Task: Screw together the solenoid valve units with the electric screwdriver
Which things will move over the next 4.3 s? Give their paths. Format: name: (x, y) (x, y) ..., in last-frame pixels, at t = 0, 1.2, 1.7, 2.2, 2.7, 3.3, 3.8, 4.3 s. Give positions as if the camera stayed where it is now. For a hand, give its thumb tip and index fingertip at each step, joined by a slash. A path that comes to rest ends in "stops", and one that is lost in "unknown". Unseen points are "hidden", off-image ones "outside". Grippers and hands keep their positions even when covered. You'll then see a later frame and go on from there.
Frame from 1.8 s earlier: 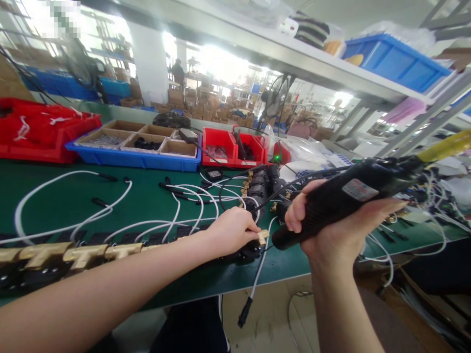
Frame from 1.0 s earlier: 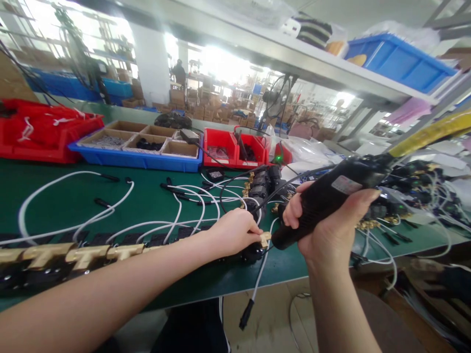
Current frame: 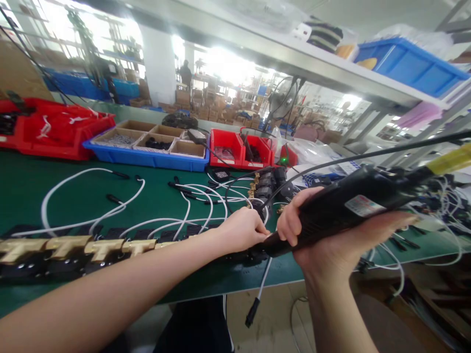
black electric screwdriver: (339, 208) (329, 208) (324, 205) (315, 202) (304, 198) (305, 195) (307, 194) (303, 194)
left hand: (265, 239)/(261, 247) (254, 237)/(255, 243) (254, 237)/(253, 245) stops
right hand: (427, 214)/(295, 211) (401, 208)/(289, 208) (400, 210)/(289, 216) (372, 194)/(284, 207) (339, 199)/(272, 193) (336, 193)/(282, 193) (357, 181)/(279, 193) (354, 185)/(274, 198)

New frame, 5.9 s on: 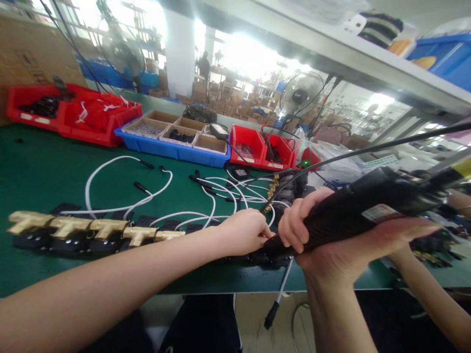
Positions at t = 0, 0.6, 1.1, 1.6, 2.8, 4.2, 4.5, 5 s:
black electric screwdriver: hidden (361, 215) (347, 215) (348, 216) hidden (297, 210) (284, 212) (281, 211)
left hand: (266, 241)/(275, 248) (256, 243)/(260, 247) (253, 241)/(258, 246) (253, 239)/(258, 247) (251, 242)/(258, 244) (238, 242)/(244, 245) (224, 243)/(232, 246) (226, 242)/(230, 249)

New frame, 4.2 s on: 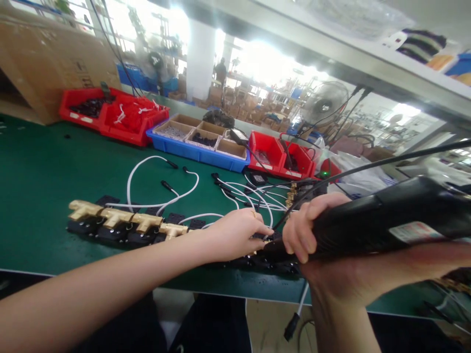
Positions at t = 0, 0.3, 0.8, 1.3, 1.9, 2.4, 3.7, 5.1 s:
black electric screwdriver: (372, 224) (358, 224) (346, 222) (356, 235) (301, 222) (290, 214) (277, 217) hidden
left hand: (264, 246)/(269, 250) (251, 246)/(257, 249) (252, 245)/(255, 252) (252, 247)/(256, 246) (247, 245)/(248, 254) (243, 244)/(247, 254) (227, 248)/(234, 254) (221, 252)/(213, 262)

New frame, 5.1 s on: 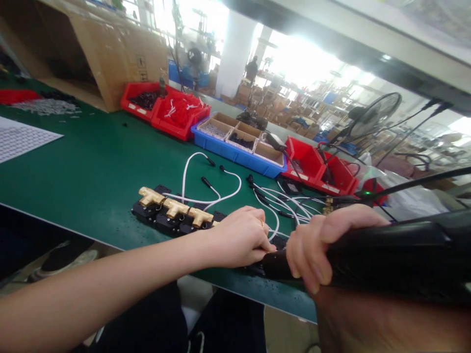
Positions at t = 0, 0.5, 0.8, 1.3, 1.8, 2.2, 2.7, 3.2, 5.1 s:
black electric screwdriver: (390, 259) hidden (379, 255) hidden hidden hidden hidden hidden (318, 230)
left hand: (270, 255)/(262, 264) (267, 255)/(263, 266) (266, 254)/(261, 264) (255, 247)/(260, 253) (247, 245)/(246, 249) (251, 244)/(246, 251) (251, 245)/(251, 251) (248, 251)/(244, 258) (241, 249)/(241, 257)

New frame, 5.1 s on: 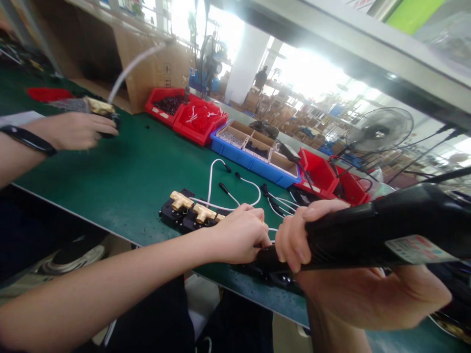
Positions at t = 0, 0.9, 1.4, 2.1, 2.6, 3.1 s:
black electric screwdriver: (361, 235) (365, 231) (365, 238) (359, 246) (351, 244) hidden
left hand: (261, 251)/(262, 258) (259, 251)/(260, 258) (260, 251)/(260, 262) (243, 240)/(248, 243) (251, 241)/(246, 249) (246, 244)/(250, 251)
right hand: (410, 253)/(315, 214) (430, 246)/(309, 219) unknown

